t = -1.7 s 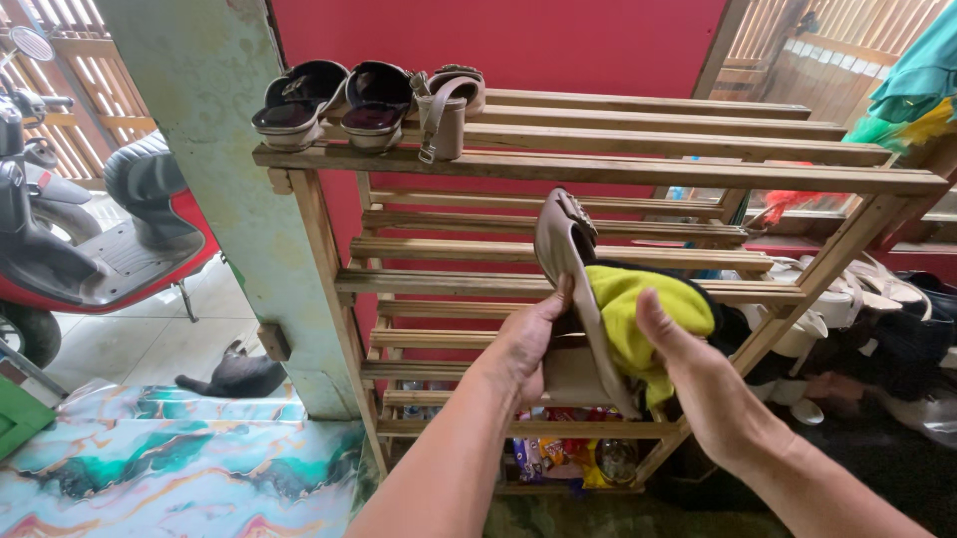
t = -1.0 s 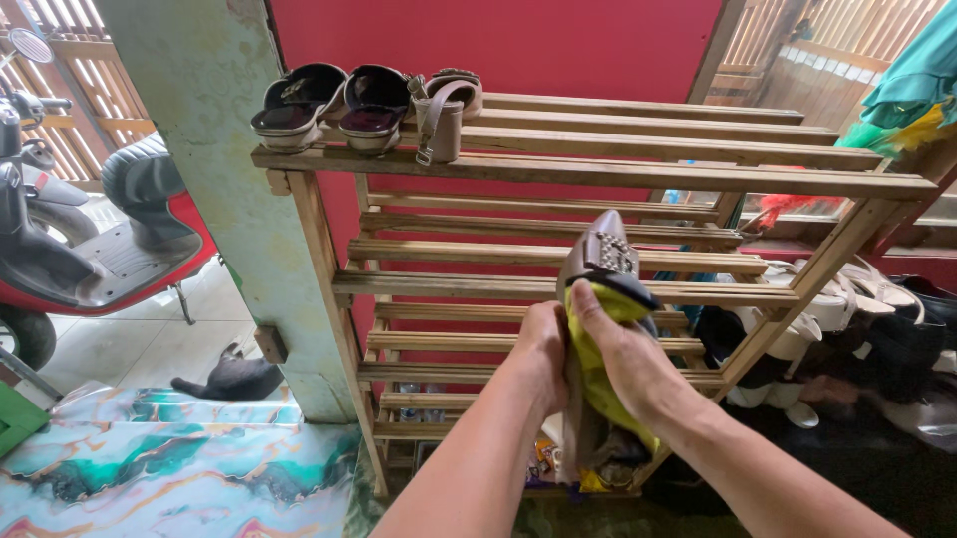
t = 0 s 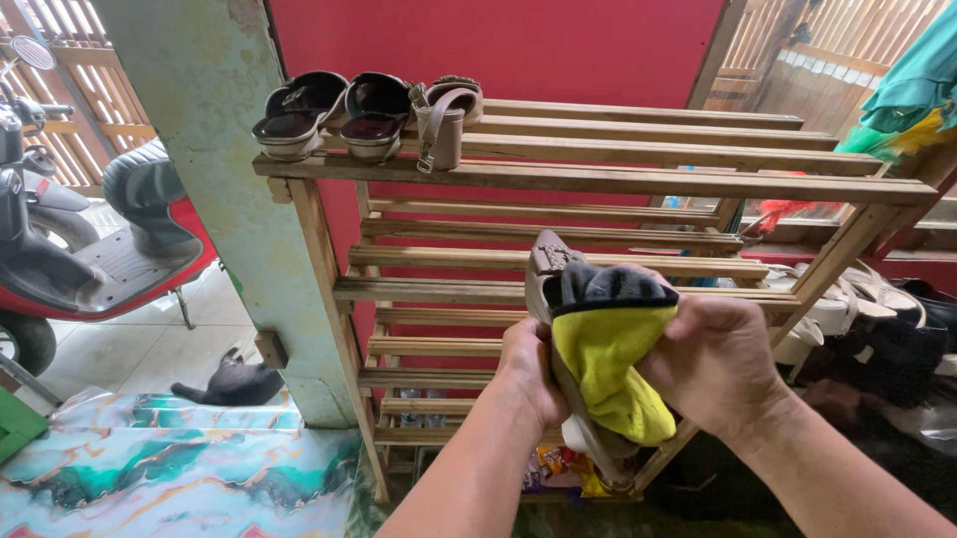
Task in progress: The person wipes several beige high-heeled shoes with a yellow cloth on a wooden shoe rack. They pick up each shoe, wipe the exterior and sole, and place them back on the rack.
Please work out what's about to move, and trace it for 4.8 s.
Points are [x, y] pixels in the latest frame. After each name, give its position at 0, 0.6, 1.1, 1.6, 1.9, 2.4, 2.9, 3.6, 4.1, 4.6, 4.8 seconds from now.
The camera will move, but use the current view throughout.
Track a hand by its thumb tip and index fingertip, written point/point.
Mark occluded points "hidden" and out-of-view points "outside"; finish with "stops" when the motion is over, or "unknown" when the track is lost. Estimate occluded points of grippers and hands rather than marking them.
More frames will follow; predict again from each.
beige block-heel shoe with toe ornament: [562, 351] [607, 365] [615, 376] [594, 349] [579, 302] [576, 292] [575, 327] [560, 293] [604, 322] [615, 296] [603, 273]
yellow and gray cloth: [610, 344] [602, 313] [601, 302] [577, 310] [559, 308] [606, 317] [636, 371] [623, 376] [607, 359] [626, 354] [611, 357]
left hand: [555, 320]/[605, 313] [592, 299]/[627, 316] [585, 300]/[629, 319] [562, 299]/[609, 311] [543, 278]/[592, 288] [558, 288]/[605, 289] [545, 295]/[580, 293] [559, 296]/[596, 298] [578, 287]/[622, 306] [587, 281]/[637, 303] [600, 264]/[640, 286]
right hand: [658, 322]/[617, 274] [594, 343]/[583, 332] [581, 286]/[576, 296] [546, 280]/[561, 294] [544, 301]/[552, 301] [600, 331]/[612, 296] [626, 361]/[626, 341] [633, 346]/[614, 343] [589, 307]/[571, 327] [582, 290]/[580, 298] [583, 310]/[576, 307]

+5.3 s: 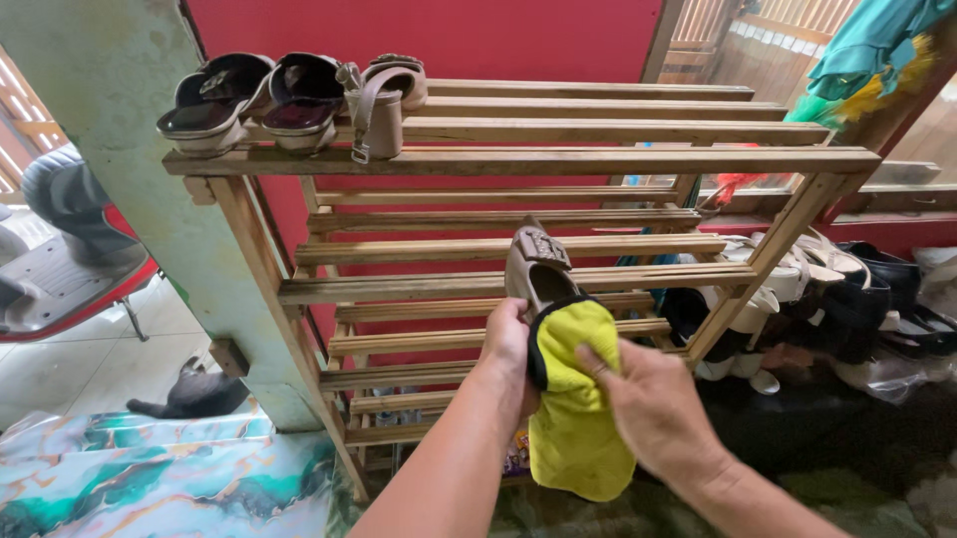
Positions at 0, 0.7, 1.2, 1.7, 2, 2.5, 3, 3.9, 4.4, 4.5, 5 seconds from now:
beige block-heel shoe with toe ornament: [543, 287] [613, 342] [603, 312] [677, 314] [724, 301] [649, 191] [495, 81] [479, 103] stops
yellow and gray cloth: [579, 396] [724, 338] [638, 377] [737, 424] [771, 453] [705, 307] [548, 170] stops
left hand: [527, 292]/[579, 292] [580, 314]/[627, 345] [592, 300]/[622, 307] [642, 277]/[673, 284] [665, 266]/[707, 269] [572, 189]/[560, 219] [413, 129]/[349, 49] [428, 141]/[372, 110] [425, 140]/[372, 113] [422, 138]/[368, 110] [423, 137]/[364, 104]
right hand: [580, 351]/[568, 356] [742, 274]/[711, 275] [663, 410]/[646, 399] [738, 405]/[715, 355] [749, 373]/[726, 368] [682, 233]/[663, 250] [522, 77]/[528, 91] [518, 82]/[510, 102] [506, 81]/[497, 93] [509, 81]/[502, 93] [507, 62]/[491, 84]

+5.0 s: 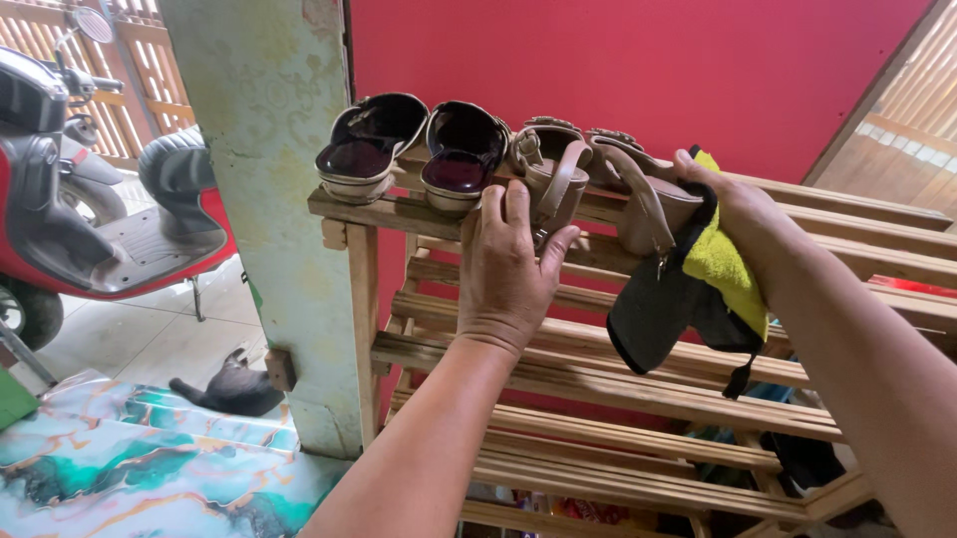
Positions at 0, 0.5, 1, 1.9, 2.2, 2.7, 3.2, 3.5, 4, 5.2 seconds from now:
yellow and gray cloth: [698, 281] [704, 347] outside outside outside outside outside outside outside outside
left hand: [577, 228]/[519, 181] [546, 278]/[489, 191] outside outside outside outside outside outside outside outside
right hand: [679, 153]/[647, 169] [747, 282]/[715, 292] outside outside outside outside outside outside outside outside

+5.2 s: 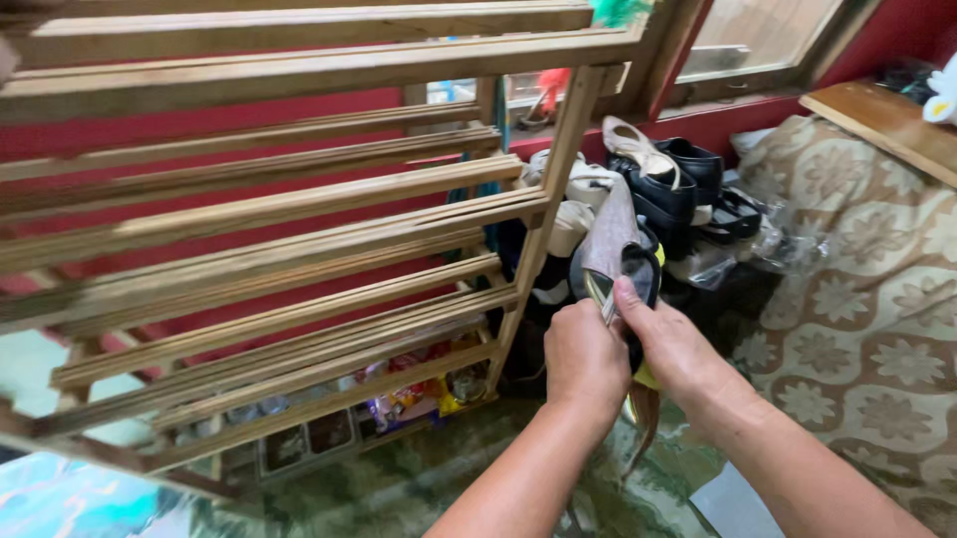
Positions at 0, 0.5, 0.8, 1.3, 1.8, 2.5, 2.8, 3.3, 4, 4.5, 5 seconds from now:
yellow and gray cloth: [636, 284] [480, 309] [344, 266] [255, 378] [260, 245] [322, 212] [314, 209] [315, 212] [305, 207] [259, 243] [318, 214]
shimmery pointed slingback shoe: [613, 276] [463, 280] [332, 241] [259, 271] [282, 249] [227, 227] [245, 236] [239, 244] [238, 227] [211, 212] [245, 228]
left hand: [617, 314]/[610, 329] [449, 338]/[446, 344] [299, 332]/[300, 336] [216, 390]/[227, 349] [247, 273]/[283, 280] [269, 315]/[175, 287] [289, 313]/[205, 284] [280, 321]/[206, 296] [280, 292]/[220, 268] [227, 290]/[201, 267] [280, 318]/[214, 280]
right hand: [626, 282]/[604, 319] [431, 283]/[422, 300] [263, 220]/[275, 245] [185, 208]/[202, 239] [150, 241]/[235, 287] [184, 212]/[242, 246] [163, 216]/[231, 249] [149, 220]/[251, 222] [154, 200]/[240, 207] [114, 291]/[213, 305] [164, 201]/[253, 223]

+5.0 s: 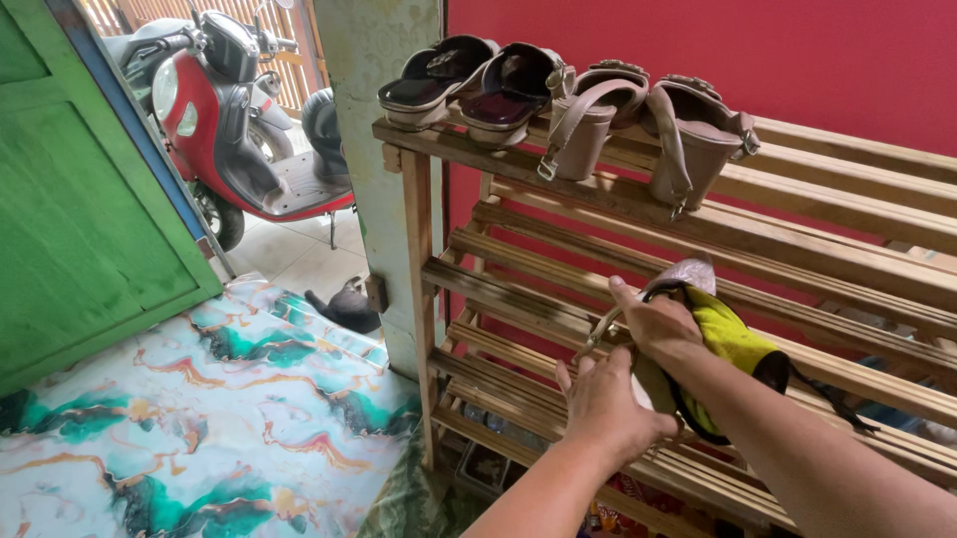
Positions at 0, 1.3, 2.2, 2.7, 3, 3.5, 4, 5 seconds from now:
yellow and gray cloth: [724, 347] [718, 382] [696, 368] [713, 375] [716, 351] [689, 360] [710, 366] [726, 346]
shimmery pointed slingback shoe: [665, 329] [656, 313] [658, 305] [659, 311] [661, 310] [650, 300] [649, 309] [651, 298]
left hand: [679, 435]/[627, 360] [673, 423]/[630, 380] [651, 409]/[636, 367] [664, 424]/[637, 391] [666, 427]/[639, 400] [661, 392]/[638, 374] [660, 412]/[637, 371] [659, 409]/[640, 390]
right hand: [615, 275]/[646, 315] [600, 338]/[615, 379] [589, 328]/[614, 382] [598, 321]/[615, 359] [607, 294]/[627, 323] [591, 320]/[611, 361] [605, 316]/[621, 340] [614, 285]/[664, 317]

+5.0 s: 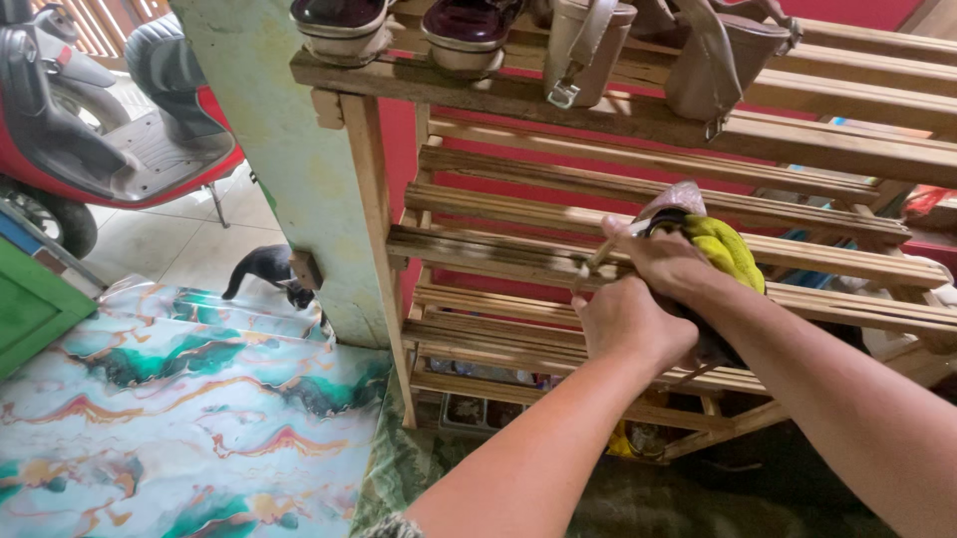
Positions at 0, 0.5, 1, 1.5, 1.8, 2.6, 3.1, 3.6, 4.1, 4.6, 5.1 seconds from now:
yellow and gray cloth: [722, 262] [705, 286] [711, 266] [740, 246] [691, 261] [730, 313] [734, 349] [743, 360] [783, 298] [693, 256] [703, 260]
shimmery pointed slingback shoe: [661, 227] [653, 221] [653, 237] [663, 267] [664, 260] [685, 265] [707, 265] [714, 266] [710, 278] [721, 280] [702, 250]
left hand: [685, 342]/[658, 324] [675, 339]/[645, 324] [674, 341]/[649, 329] [680, 331]/[644, 318] [676, 333]/[643, 311] [691, 320]/[656, 300] [704, 346]/[677, 324] [713, 359]/[686, 329] [739, 350]/[656, 302] [740, 346]/[722, 295] [734, 350]/[643, 259]
right hand: [607, 215]/[651, 240] [613, 259]/[630, 276] [604, 253]/[647, 262] [761, 200]/[747, 211] [677, 256]/[691, 240] [677, 242]/[676, 259] [691, 286]/[706, 302] [709, 291]/[740, 305] [801, 243]/[783, 252] [676, 283]/[697, 224] [692, 275]/[717, 235]

